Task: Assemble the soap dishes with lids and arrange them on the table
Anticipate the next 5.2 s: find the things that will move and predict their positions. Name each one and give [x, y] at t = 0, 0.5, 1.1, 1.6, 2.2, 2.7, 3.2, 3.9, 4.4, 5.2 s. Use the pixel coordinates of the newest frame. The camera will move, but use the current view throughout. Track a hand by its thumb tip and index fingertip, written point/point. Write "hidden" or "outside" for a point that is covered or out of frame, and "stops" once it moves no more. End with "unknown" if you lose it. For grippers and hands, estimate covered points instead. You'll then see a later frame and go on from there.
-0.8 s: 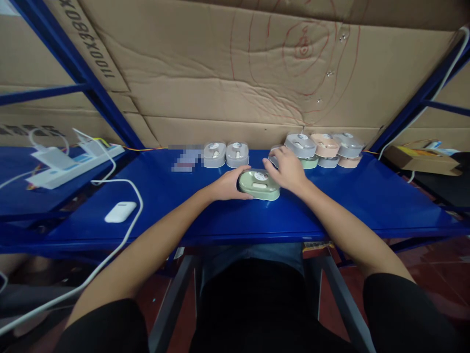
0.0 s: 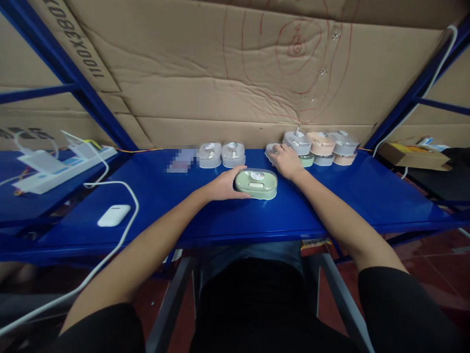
green soap dish body: [256, 184] [256, 186] [254, 184] [244, 179] [252, 176] [253, 195] [258, 195] [251, 196] [259, 180] [256, 185]
clear lid of green dish: [256, 178] [256, 179] [257, 169] [280, 175] [285, 174] [289, 173] [280, 172] [254, 188] [262, 173] [258, 179]
cream soap dish tray: hidden hidden hidden [245, 188] [253, 193] [241, 173] [242, 174] [241, 172] [261, 197] hidden
left hand: [250, 198]/[250, 168] [250, 200]/[250, 169] [251, 198]/[248, 169] [240, 196]/[240, 167] [246, 199]/[248, 165] [238, 187]/[233, 160] [239, 187]/[234, 160] [238, 188]/[236, 161] [250, 201]/[251, 168] [251, 196]/[252, 171]
right hand: [273, 163]/[269, 158] [259, 156]/[261, 164] [259, 187]/[252, 160] [278, 187]/[274, 165] [252, 193]/[250, 165] [257, 208]/[250, 178] [280, 183]/[281, 166] [256, 209]/[244, 178] [262, 194]/[254, 162] [259, 203]/[255, 171]

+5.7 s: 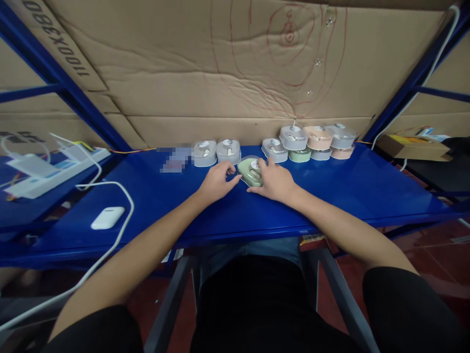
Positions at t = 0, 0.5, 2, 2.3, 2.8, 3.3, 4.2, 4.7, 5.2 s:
green soap dish body: [250, 173] [257, 164] [334, 118] [332, 121] stops
clear lid of green dish: [252, 166] [258, 159] [336, 113] [333, 116] stops
left hand: [241, 177]/[237, 175] [245, 182]/[246, 172] [245, 183]/[245, 175] [245, 184]/[246, 176] [245, 184]/[245, 175] [245, 184]/[246, 176] [245, 185]/[246, 177] [258, 173]/[255, 157] [270, 163]/[263, 147]
right hand: [248, 190]/[257, 164] [258, 179]/[264, 162] [328, 129]/[345, 110] [327, 130]/[354, 111] [259, 157]/[261, 142] [259, 164]/[265, 148] [264, 159]/[265, 147] [264, 157]/[267, 148] [289, 152]/[290, 130]

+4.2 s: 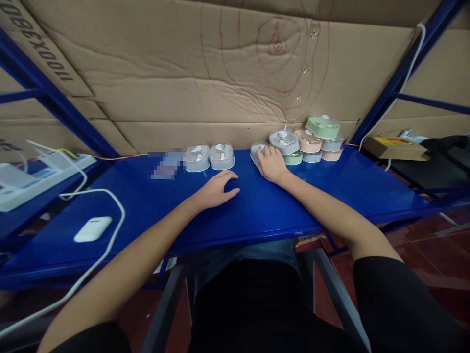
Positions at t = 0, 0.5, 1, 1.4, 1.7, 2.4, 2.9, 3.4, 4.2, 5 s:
grey soap dish body: [221, 157] [221, 157] [221, 157] [221, 157] [221, 157] [219, 154] [246, 168] [244, 181] [243, 186] [248, 187]
clear lid of grey dish: [221, 152] [221, 152] [221, 152] [221, 152] [221, 152] [236, 158] [247, 163] [250, 167] [264, 171] hidden
cream soap dish tray: hidden hidden hidden hidden hidden hidden hidden hidden [243, 186] [234, 176]
grey lidded soap dish: [258, 153] [259, 153] [265, 154] [270, 154] [270, 153] [266, 152] stops
left hand: [239, 189]/[240, 181] [252, 177]/[249, 161] [264, 166]/[256, 151] [264, 163]/[261, 147] [263, 162]/[260, 148] [240, 153]/[230, 141] [242, 180]/[247, 160] [238, 195]/[237, 165] [232, 200]/[237, 169] [228, 194]/[230, 164]
right hand: [258, 163]/[258, 151] [257, 160]/[260, 151] [282, 155]/[282, 134] [279, 149]/[284, 131] [276, 150]/[283, 132] [272, 144]/[272, 136] [252, 175]/[250, 155] [250, 182]/[249, 159] [254, 182]/[252, 164] [251, 199]/[244, 172]

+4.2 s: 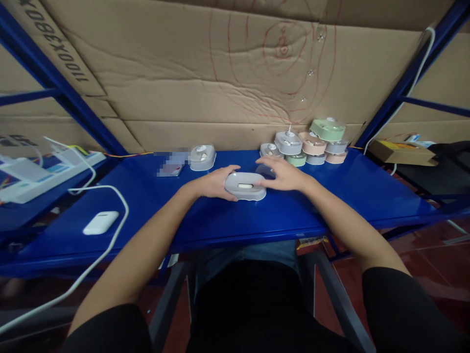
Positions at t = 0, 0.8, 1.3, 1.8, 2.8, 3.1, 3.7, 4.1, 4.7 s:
grey soap dish body: [245, 186] [251, 187] [264, 174] [255, 195] [253, 194] [253, 194] [252, 195] [250, 194] [248, 193]
clear lid of grey dish: [267, 172] hidden hidden [267, 172] [253, 185] [253, 186] stops
cream soap dish tray: [245, 186] [237, 176] [238, 184] [235, 180] [230, 173] stops
right hand: [257, 182]/[256, 164] [253, 199]/[247, 173] [265, 180]/[260, 163] [257, 190]/[256, 171] [252, 202]/[251, 177] [251, 204]/[251, 180] [250, 203]/[251, 179] stops

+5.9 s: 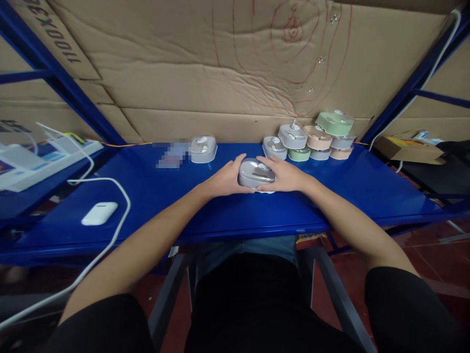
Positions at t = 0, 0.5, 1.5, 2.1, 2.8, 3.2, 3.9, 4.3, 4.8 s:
grey soap dish body: [256, 175] [255, 176] [304, 121] [304, 121] [308, 123] stops
clear lid of grey dish: [257, 169] [256, 171] [305, 115] [305, 116] [309, 117] stops
grey soap dish body: [203, 150] [203, 150] [203, 150] [205, 147] [234, 160] [246, 165] [244, 171] [236, 169] [244, 170]
clear lid of grey dish: [203, 145] [203, 145] [203, 145] [205, 142] [234, 155] [247, 159] [266, 154] [272, 171] [294, 172]
left hand: [254, 193]/[248, 153] [247, 189]/[246, 156] [240, 169]/[238, 148] [219, 157]/[211, 143] [234, 170]/[233, 157] [245, 181]/[236, 151] [238, 186]/[240, 158] [229, 182]/[229, 154] [237, 185]/[242, 150]
right hand: [257, 191]/[255, 157] [260, 195]/[252, 160] [294, 130]/[311, 113] [300, 126]/[304, 128] [260, 157]/[263, 154] [250, 180]/[250, 151] [261, 171]/[264, 151] [269, 186]/[275, 168] [243, 192]/[244, 155]

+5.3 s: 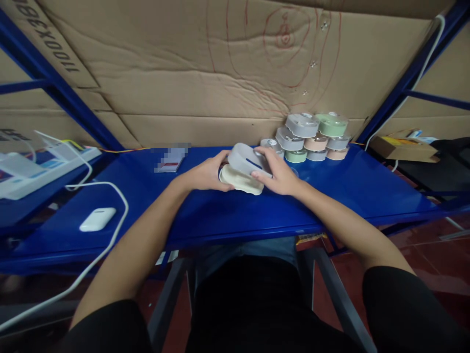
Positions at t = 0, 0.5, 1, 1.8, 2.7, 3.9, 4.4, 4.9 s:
grey soap dish body: [249, 162] [248, 196] [251, 196] [247, 197] [257, 178] [255, 168] [249, 174] [250, 179]
clear lid of grey dish: [293, 174] [293, 174] [275, 172] [247, 189] [257, 172] [256, 160] [251, 166] [250, 174]
cream soap dish tray: [241, 180] [231, 172] [231, 171] [231, 170] [256, 194] [254, 179] hidden hidden
left hand: [234, 188]/[238, 155] [224, 185]/[225, 156] [228, 185]/[225, 156] [228, 186]/[227, 158] [253, 201]/[252, 160] [247, 175]/[245, 152] [243, 163]/[242, 161] [248, 193]/[246, 164]
right hand: [249, 179]/[249, 152] [250, 209]/[242, 174] [274, 186]/[271, 165] [247, 210]/[236, 181] [258, 194]/[251, 160] [260, 182]/[253, 150] [253, 191]/[248, 157] [252, 197]/[246, 165]

